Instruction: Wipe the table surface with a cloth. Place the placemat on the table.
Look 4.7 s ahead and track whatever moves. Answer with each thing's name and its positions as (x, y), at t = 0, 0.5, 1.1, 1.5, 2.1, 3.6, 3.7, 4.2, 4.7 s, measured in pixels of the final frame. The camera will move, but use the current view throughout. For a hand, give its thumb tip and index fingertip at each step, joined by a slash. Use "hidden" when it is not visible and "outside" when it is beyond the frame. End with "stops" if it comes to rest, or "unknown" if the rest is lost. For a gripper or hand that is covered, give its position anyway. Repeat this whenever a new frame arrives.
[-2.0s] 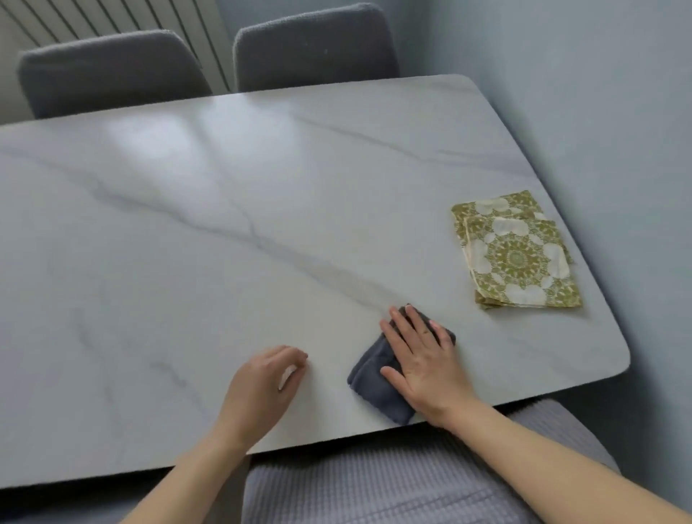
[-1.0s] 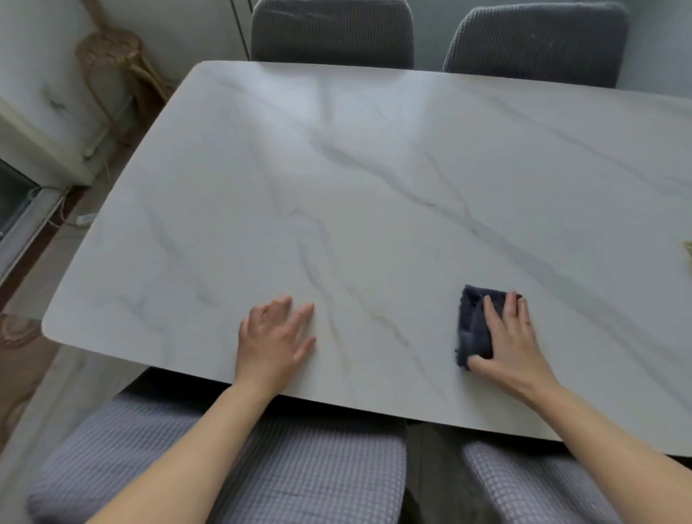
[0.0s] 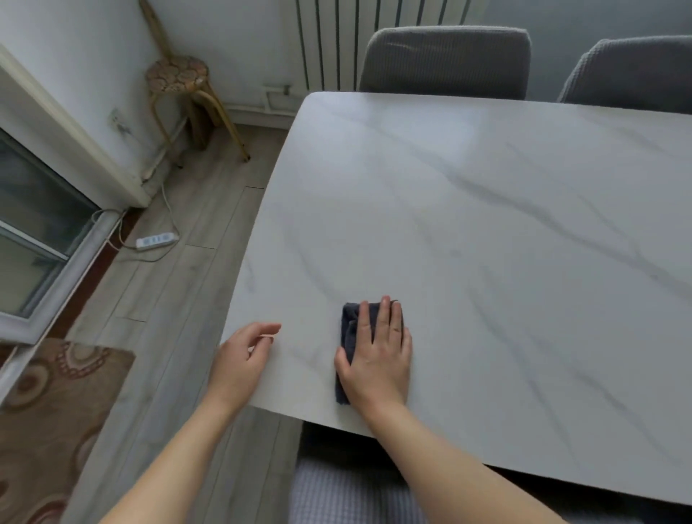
dark gray cloth: (365, 351) (253, 343) (252, 341) (262, 359) hidden hidden hidden hidden hidden
left hand: (265, 339)/(280, 327) (243, 336)/(237, 314) (248, 330)/(240, 291) (307, 300)/(302, 268) outside outside outside outside outside
right hand: (341, 350)/(365, 312) (267, 324)/(266, 290) (292, 351)/(277, 311) (410, 344)/(392, 334) outside outside outside outside outside

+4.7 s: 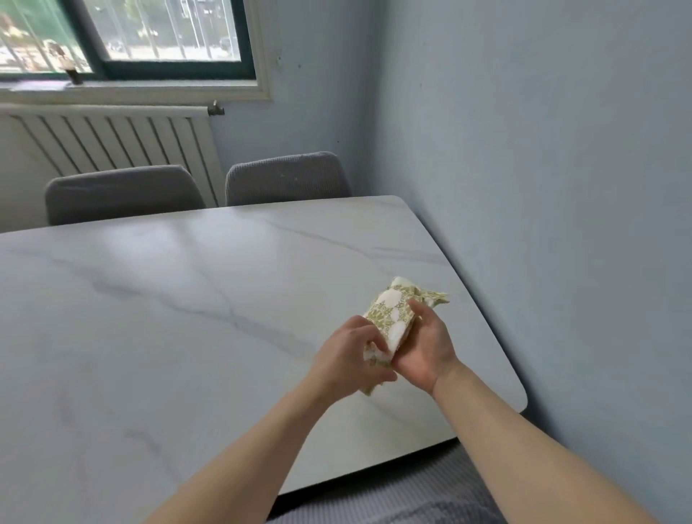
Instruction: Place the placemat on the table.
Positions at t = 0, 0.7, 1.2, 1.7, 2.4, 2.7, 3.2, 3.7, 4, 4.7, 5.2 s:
green and white patterned placemat: (391, 319) (358, 353) (401, 345) (413, 337) (413, 358) (401, 370) (341, 392) (331, 389) (335, 380) stops
green and white patterned placemat: hidden hidden hidden hidden hidden hidden (444, 342) (417, 345) (398, 352) (261, 446) (3, 515)
left hand: (393, 374)/(385, 351) (344, 335)/(345, 346) (388, 326)/(395, 340) (377, 340)/(366, 343) (383, 321)/(382, 298) (366, 346)/(370, 336) (311, 362)/(312, 363) (302, 361)/(296, 348) (312, 350)/(308, 338) (217, 451)/(203, 440) outside
right hand: (404, 301)/(378, 297) (357, 350)/(348, 333) (406, 324)/(380, 327) (440, 338)/(425, 340) (451, 337)/(409, 338) (439, 330)/(409, 340) (471, 325)/(448, 330) (448, 323)/(422, 328) (423, 327)/(396, 333) (294, 404)/(279, 410) (85, 440)/(69, 449)

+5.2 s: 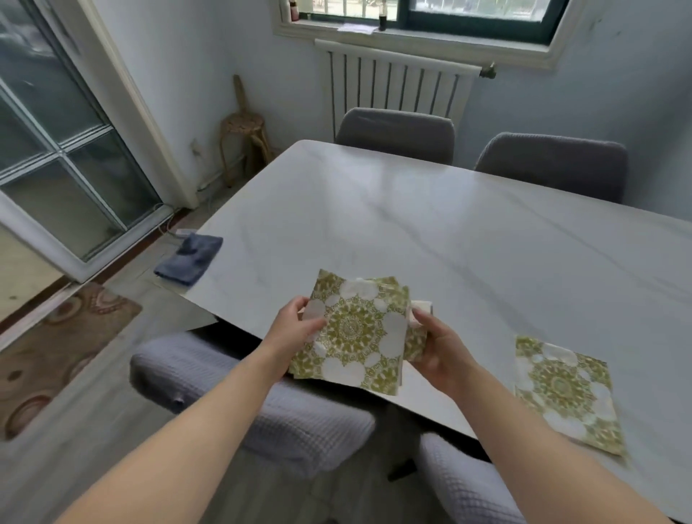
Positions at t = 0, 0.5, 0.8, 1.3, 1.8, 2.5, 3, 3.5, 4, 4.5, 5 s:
green and white patterned placemat: (416, 330) (344, 272) (302, 294) (289, 261) (300, 289) stops
green and white patterned placemat: (351, 330) (282, 272) (241, 248) (242, 208) (243, 212) (254, 216) (200, 183) (128, 152) (195, 114) (256, 83) (316, 58)
left hand: (328, 318)/(322, 304) (256, 259)/(253, 250) (226, 231)/(225, 235) (228, 195)/(228, 192) (227, 199)/(228, 197) (235, 202)/(240, 200) (179, 164)/(183, 164) (101, 130)/(100, 132) (169, 89)/(168, 93) (243, 60)/(247, 65) (311, 46)/(315, 51)
right hand: (409, 312)/(393, 312) (328, 274)/(329, 257) (320, 300)/(321, 288) (295, 271)/(300, 259) (309, 303)/(314, 297) (314, 296)/(338, 284) (215, 189)/(222, 195) (159, 158)/(154, 159) (223, 124)/(219, 126) (267, 91)/(270, 91) (323, 63)/(325, 63)

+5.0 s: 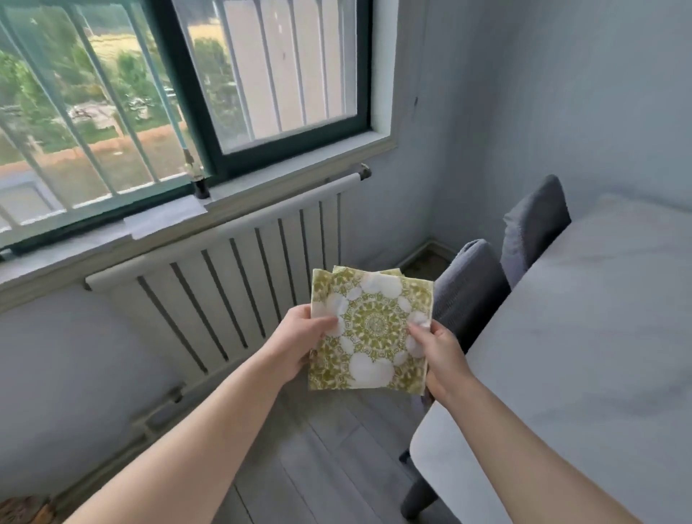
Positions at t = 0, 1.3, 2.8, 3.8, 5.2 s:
green and white patterned placemat: (375, 326) (457, 241) (546, 371) (536, 380) (539, 381)
green and white patterned placemat: hidden hidden (607, 277) (605, 278) (631, 238)
left hand: (339, 318)/(343, 317) (430, 204)/(435, 210) (612, 257)/(596, 269) (614, 257)/(608, 269) (642, 224)/(635, 227)
right hand: (408, 322)/(400, 317) (455, 252)/(456, 244) (533, 380)/(539, 373) (534, 384)/(548, 404) (612, 244)/(623, 252)

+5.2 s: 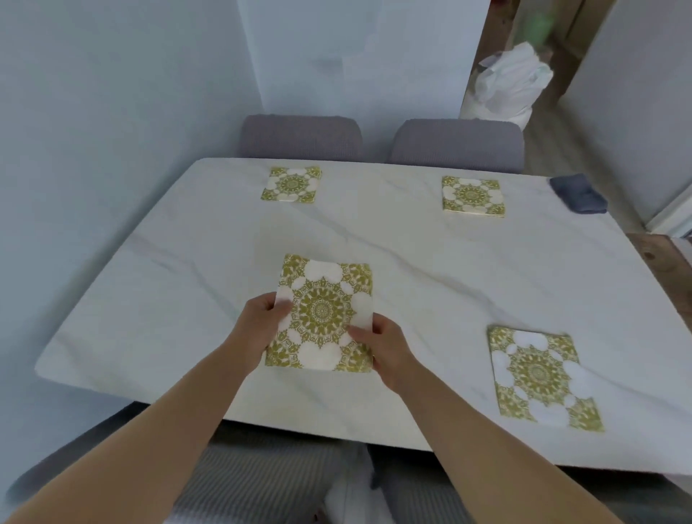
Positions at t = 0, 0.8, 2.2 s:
green and white patterned placemat: (322, 313) (231, 336) (224, 333)
left hand: (288, 303)/(292, 311) (197, 323)/(200, 326) (192, 323)/(191, 315)
right hand: (345, 332)/(346, 320) (254, 355)/(265, 336) (253, 358)/(267, 332)

